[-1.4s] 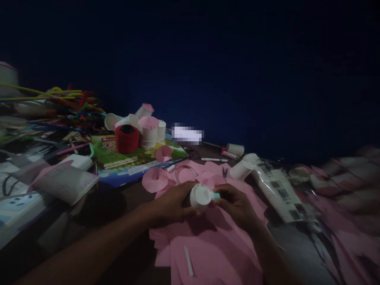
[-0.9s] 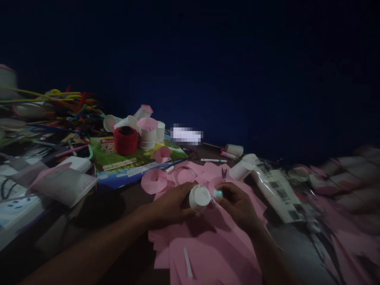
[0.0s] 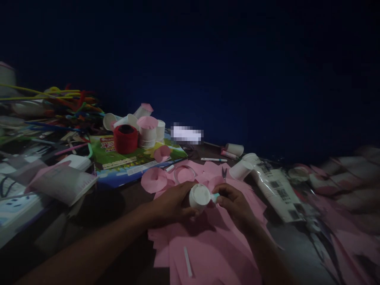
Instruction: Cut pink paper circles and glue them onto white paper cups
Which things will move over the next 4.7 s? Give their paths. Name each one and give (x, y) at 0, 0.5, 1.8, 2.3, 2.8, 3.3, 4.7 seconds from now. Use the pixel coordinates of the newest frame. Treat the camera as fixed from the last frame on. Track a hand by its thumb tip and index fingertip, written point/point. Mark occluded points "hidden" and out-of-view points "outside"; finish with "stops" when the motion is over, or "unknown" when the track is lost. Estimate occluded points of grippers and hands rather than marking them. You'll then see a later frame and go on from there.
small teal glue bottle: (216, 196) (224, 190) (219, 193) (215, 199) (219, 195) (216, 197) (226, 192)
left hand: (196, 213)/(202, 191) (198, 214)/(202, 189) (197, 214)/(202, 190) (197, 214)/(202, 190) (198, 214)/(201, 192) (198, 214)/(200, 194) (200, 221)/(201, 181)
right hand: (214, 198)/(213, 194) (229, 188)/(223, 185) (223, 190)/(222, 191) (217, 195)/(218, 197) (222, 191)/(222, 193) (216, 193)/(217, 196) (229, 184)/(225, 188)

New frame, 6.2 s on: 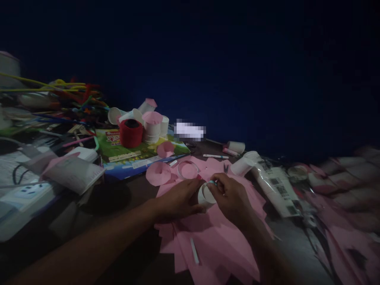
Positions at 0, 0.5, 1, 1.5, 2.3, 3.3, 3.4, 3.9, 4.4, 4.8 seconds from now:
small teal glue bottle: (212, 183) (206, 183) (203, 190) (199, 197) (213, 193) (194, 208) (201, 213) (206, 207) (211, 201) (211, 192)
left hand: (206, 210)/(208, 188) (206, 209)/(208, 189) (205, 209)/(207, 200) (204, 210)/(209, 195) (202, 209)/(206, 201) (204, 213)/(207, 204) (204, 212)/(205, 205) (203, 211)/(211, 198) (202, 210)/(205, 202) (202, 211)/(204, 203)
right hand: (210, 184)/(211, 183) (207, 185)/(204, 184) (214, 202)/(211, 206) (205, 194)/(202, 198) (220, 192)/(217, 194) (207, 205)/(202, 209) (213, 209)/(210, 213) (209, 194)/(204, 196) (218, 199)/(217, 203) (224, 182)/(222, 186)

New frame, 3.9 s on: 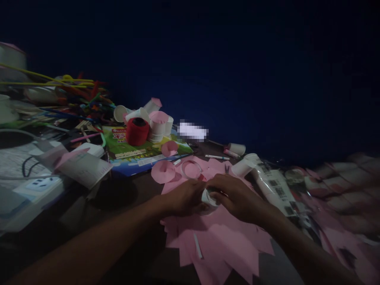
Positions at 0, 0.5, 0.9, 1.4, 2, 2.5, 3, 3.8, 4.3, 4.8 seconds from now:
white paper cup: (208, 199) (211, 198) (212, 198) (212, 198) (211, 198) (211, 198) (212, 200) (211, 197) (207, 207) (206, 205)
small teal glue bottle: (218, 200) (222, 196) (226, 186) (225, 169) (208, 156) (203, 154) stops
pink paper circle cone: (163, 172) (163, 172) (163, 172) (163, 172) (163, 172) (163, 172) (163, 172) (238, 188) (211, 194) (209, 193)
left hand: (207, 208)/(215, 196) (206, 207)/(209, 200) (207, 208)/(208, 201) (208, 210)/(209, 201) (209, 212)/(210, 198) (209, 212)/(209, 199) (208, 212)/(212, 197) (209, 211)/(209, 193) (208, 212)/(210, 175) (211, 213)/(213, 178)
right hand: (214, 192)/(209, 193) (222, 197)/(222, 201) (229, 180)/(227, 184) (227, 173)/(227, 168) (209, 158)/(208, 155) (214, 156)/(213, 152) (182, 158)/(182, 163) (234, 183)/(230, 180) (227, 215)/(222, 213) (210, 205)/(204, 179)

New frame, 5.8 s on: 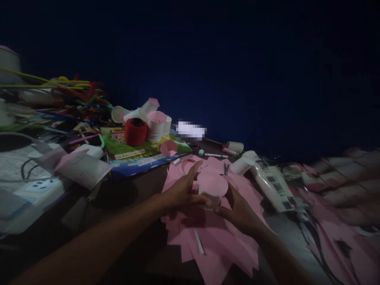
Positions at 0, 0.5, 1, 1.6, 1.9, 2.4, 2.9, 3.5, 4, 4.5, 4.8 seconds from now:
white paper cup: (210, 199) (197, 150) (140, 155) stops
pink paper circle cone: (213, 184) (204, 136) (140, 144) stops
pink paper circle cone: (169, 148) (169, 148) (170, 149) (171, 149) (193, 147) (199, 174) (200, 184) (254, 167) (269, 165) (276, 166) (257, 164)
white paper cup: (240, 165) (240, 165) (240, 165) (240, 165) (240, 165) (240, 165) (240, 165) hidden hidden hidden (226, 186)
left hand: (209, 203)/(201, 160) (212, 212)/(213, 195) (209, 221)/(211, 205) (207, 213)/(211, 203) (202, 181)/(202, 181) (192, 169)/(194, 169) (200, 175)/(203, 176) (205, 164)/(204, 158) unknown
right hand: (212, 208)/(214, 179) (198, 157)/(201, 145) (156, 152)/(157, 146) (179, 148)/(178, 150) (200, 145)/(199, 148) (213, 161)/(206, 166) (207, 174)/(201, 173) (272, 163)/(259, 158) (291, 166)/(279, 159) (298, 167)/(287, 159) (277, 165)/(270, 160)

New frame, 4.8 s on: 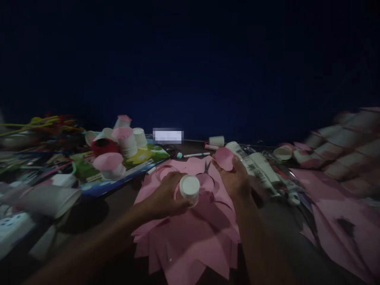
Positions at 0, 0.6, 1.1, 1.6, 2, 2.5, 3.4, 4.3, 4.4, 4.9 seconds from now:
small teal glue bottle: (179, 156) (179, 156) (179, 156) (183, 154) (186, 153) (195, 177) (190, 187) (191, 202) (192, 205) (196, 186)
pink paper circle cone: (224, 158) (199, 169) (188, 170) stops
white paper cup: (189, 189) (182, 197) stops
left hand: (191, 198)/(191, 177) (179, 213)/(180, 193) (178, 213)/(178, 193) (177, 215)/(175, 199) (178, 215)/(176, 196) (178, 212)/(179, 191) (179, 212)/(178, 194) stops
right hand: (235, 157)/(230, 153) (191, 179)/(191, 168) (196, 168)/(195, 164) (178, 157)/(174, 159) (181, 158)/(182, 152) (191, 183)/(192, 170) (187, 191)/(186, 184) (190, 207)/(183, 200) (192, 209)/(185, 201) (190, 191)/(189, 181)

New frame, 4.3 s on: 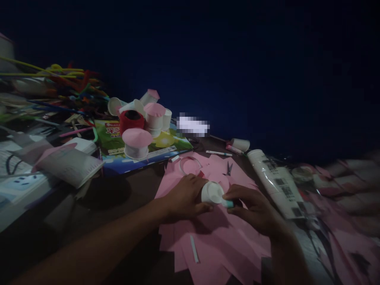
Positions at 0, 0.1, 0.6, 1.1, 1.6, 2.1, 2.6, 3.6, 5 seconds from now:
small teal glue bottle: (227, 203) (227, 207) (231, 187) (226, 194) (227, 183) (224, 184) (224, 185) (236, 181) (224, 187)
left hand: (216, 210)/(211, 196) (214, 209)/(210, 195) (214, 210)/(211, 194) (212, 209)/(211, 195) (211, 210)/(213, 185) (211, 208)/(210, 184) (212, 207)/(211, 186) (211, 209)/(213, 187) (211, 210)/(213, 182)
right hand: (228, 210)/(223, 200) (230, 211)/(224, 202) (229, 191)/(227, 181) (227, 197)/(223, 191) (229, 184)/(223, 180) (225, 183)/(221, 182) (224, 189)/(223, 182) (237, 181)/(232, 177) (225, 186)/(223, 184)

